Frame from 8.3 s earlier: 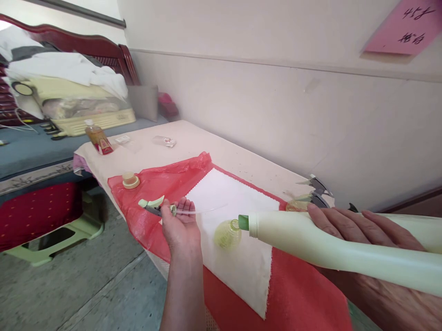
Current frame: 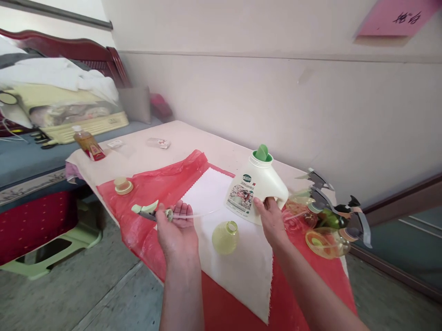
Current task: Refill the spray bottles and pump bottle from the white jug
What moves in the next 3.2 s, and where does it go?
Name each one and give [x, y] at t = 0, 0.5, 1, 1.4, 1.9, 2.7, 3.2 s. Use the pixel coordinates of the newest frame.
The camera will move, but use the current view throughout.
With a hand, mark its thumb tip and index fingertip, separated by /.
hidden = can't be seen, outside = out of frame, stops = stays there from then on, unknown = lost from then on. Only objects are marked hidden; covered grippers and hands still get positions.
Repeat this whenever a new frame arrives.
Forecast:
grey and pale green spray head with tube: [151, 211] [165, 202] [166, 205] [183, 201] [216, 200] [264, 220] [269, 223]
ribbed clear yellow spray bottle: [225, 237] [225, 237] [227, 238] [253, 252] [280, 256] [286, 256] [306, 281]
left hand: [165, 204]/[171, 210] [179, 201]/[183, 203] [180, 203]/[184, 213] [196, 200]/[202, 207] [230, 201]/[233, 208] [275, 221]/[277, 227] [279, 228]/[282, 235]
right hand: [256, 200]/[260, 192] [229, 259]/[238, 225] [225, 252]/[231, 224] [254, 265]/[257, 235] [282, 277]/[289, 245] [286, 275]/[289, 240] [315, 276]/[291, 250]

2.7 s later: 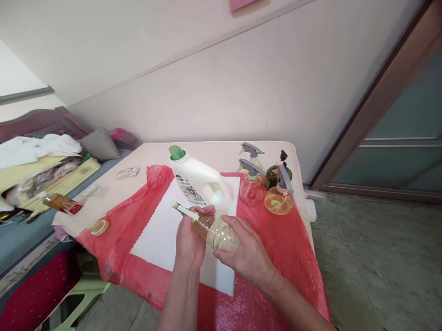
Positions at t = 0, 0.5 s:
ribbed clear yellow spray bottle: [220, 233] [222, 249]
right hand: [220, 249]/[220, 217] [223, 242]/[215, 227]

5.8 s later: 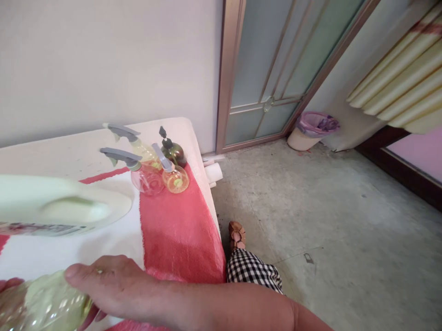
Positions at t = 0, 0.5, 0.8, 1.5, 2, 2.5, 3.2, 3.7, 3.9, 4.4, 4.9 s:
grey and pale green spray head with tube: hidden hidden outside outside outside outside [54, 226] [140, 181] [147, 179] [152, 180] [151, 180]
ribbed clear yellow spray bottle: hidden [47, 299] [72, 285] [89, 282] [97, 265] [87, 255] [112, 233] [151, 206] [157, 204] stops

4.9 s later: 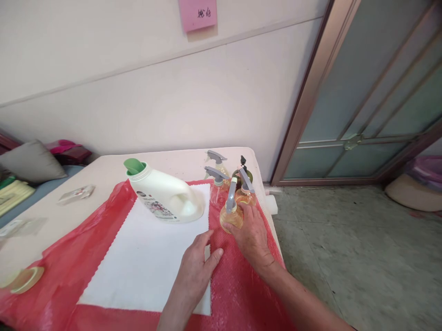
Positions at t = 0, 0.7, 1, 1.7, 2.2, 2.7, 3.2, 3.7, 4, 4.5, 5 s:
left hand: [219, 248]/[217, 230] [217, 251]/[215, 233] [215, 249]/[213, 234] [212, 245]/[210, 233] [211, 244]/[210, 233] [210, 245]/[209, 232] [208, 244]/[202, 225] [209, 243]/[202, 224] [209, 243]/[202, 224] [209, 244]/[204, 226] [209, 244]/[205, 229]
right hand: [228, 221]/[236, 204] [232, 224]/[238, 209] [224, 237]/[226, 223] [215, 244]/[212, 243] [214, 244]/[213, 249] [214, 245]/[212, 250] [215, 243]/[212, 244] [225, 225]/[225, 212] [225, 224]/[221, 210] [227, 223]/[221, 211] [234, 227]/[229, 222]

